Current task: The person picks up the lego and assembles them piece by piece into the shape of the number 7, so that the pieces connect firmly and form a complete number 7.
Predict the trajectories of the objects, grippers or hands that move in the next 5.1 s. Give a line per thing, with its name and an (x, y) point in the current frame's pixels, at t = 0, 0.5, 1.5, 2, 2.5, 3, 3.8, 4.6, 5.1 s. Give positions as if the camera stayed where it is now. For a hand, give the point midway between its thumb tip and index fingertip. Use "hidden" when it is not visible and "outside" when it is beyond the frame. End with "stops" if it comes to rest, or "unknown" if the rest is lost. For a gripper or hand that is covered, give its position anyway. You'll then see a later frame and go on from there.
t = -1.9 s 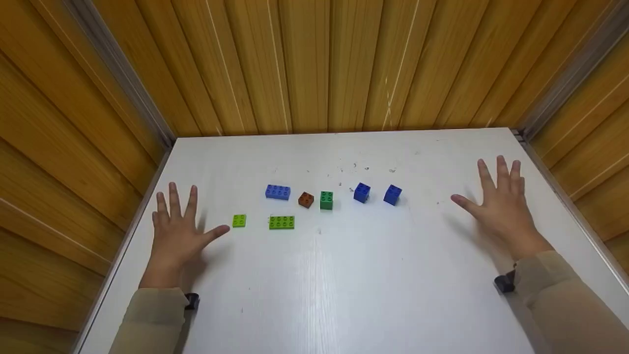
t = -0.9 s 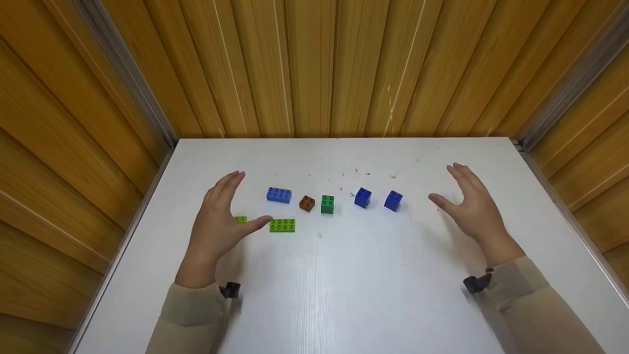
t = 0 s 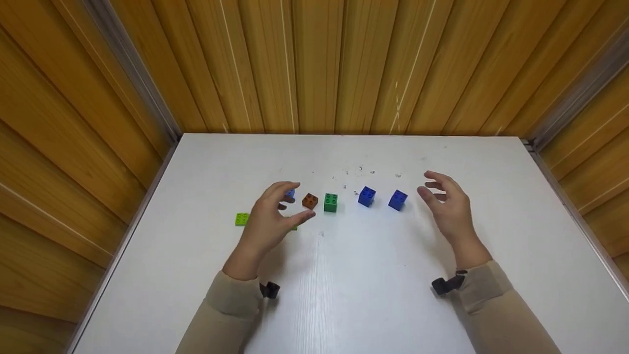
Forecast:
dark green square lego block: (330, 203) (330, 203) (333, 206) (340, 215) (350, 228) (358, 238) (359, 248) stops
dark blue square lego block: (397, 200) (397, 200) (398, 200) (398, 200) (396, 200) (384, 210) (362, 233) stops
left hand: (312, 201) (329, 201) (339, 206) (346, 217) (358, 229) (365, 240) (366, 244) (367, 239) (367, 236)
right hand: (425, 182) (419, 187) (406, 200) (406, 202) (405, 203) (393, 212) (370, 237) stops

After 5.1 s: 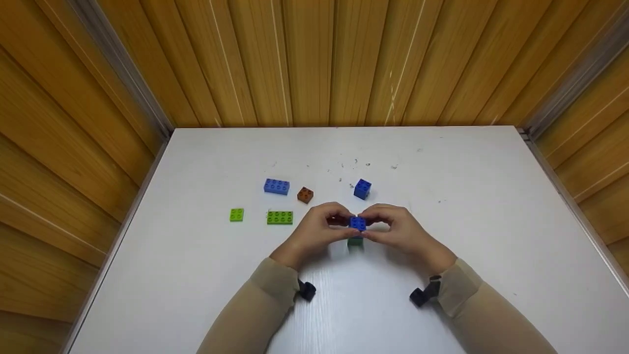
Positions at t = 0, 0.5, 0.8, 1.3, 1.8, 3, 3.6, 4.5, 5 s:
right hand: (365, 230) (364, 232) (364, 232) (364, 232) (374, 207) (371, 190) stops

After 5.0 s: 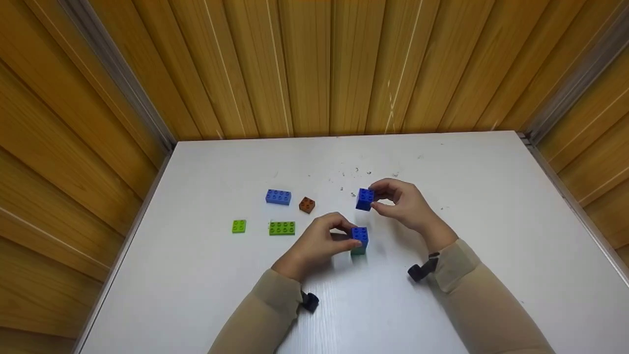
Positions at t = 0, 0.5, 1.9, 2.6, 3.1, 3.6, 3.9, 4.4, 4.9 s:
dark blue square lego block: (365, 199) (365, 206) (363, 228) stops
right hand: (375, 200) (373, 208) (370, 231) stops

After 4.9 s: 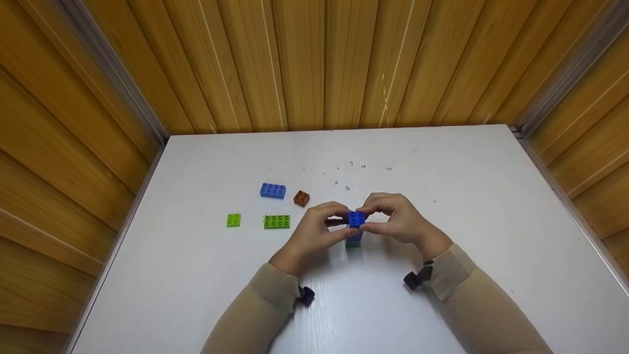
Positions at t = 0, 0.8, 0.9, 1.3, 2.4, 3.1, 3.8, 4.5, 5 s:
long lime green lego plate: (277, 222) (277, 222) (277, 222) (277, 222) (277, 222) (278, 222) (281, 219) (303, 208) (320, 209)
left hand: (363, 226) (363, 223) (363, 223) (363, 223) (283, 200) (283, 221) (284, 225) (309, 214) (326, 214)

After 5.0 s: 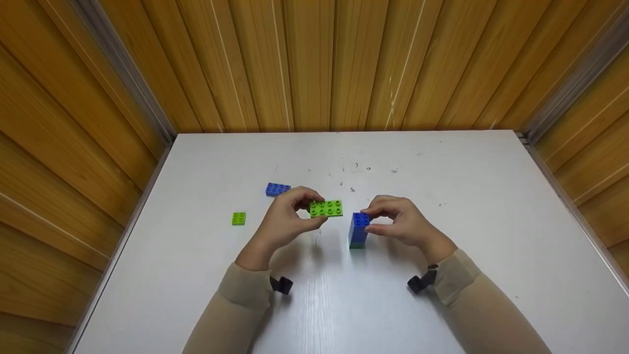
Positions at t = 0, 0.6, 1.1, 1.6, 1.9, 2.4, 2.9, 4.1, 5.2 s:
long lime green lego plate: (325, 208) (346, 215) (352, 218) stops
left hand: (331, 214) (350, 220) (358, 223) (360, 223) (361, 223) (360, 224) (359, 223) (295, 194) (240, 212)

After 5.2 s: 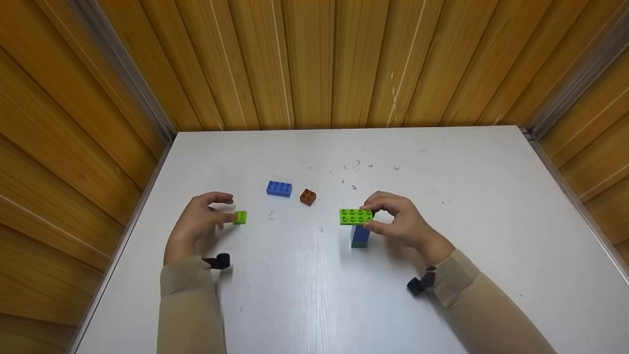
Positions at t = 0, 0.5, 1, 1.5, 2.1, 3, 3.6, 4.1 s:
small square lime green lego plate: (240, 217) (240, 217) (243, 215) (248, 210) (260, 205) (282, 203) (308, 206) (325, 211)
left hand: (241, 211) (243, 220) (248, 221) (254, 215) (266, 211) (287, 209) (314, 213) (331, 218)

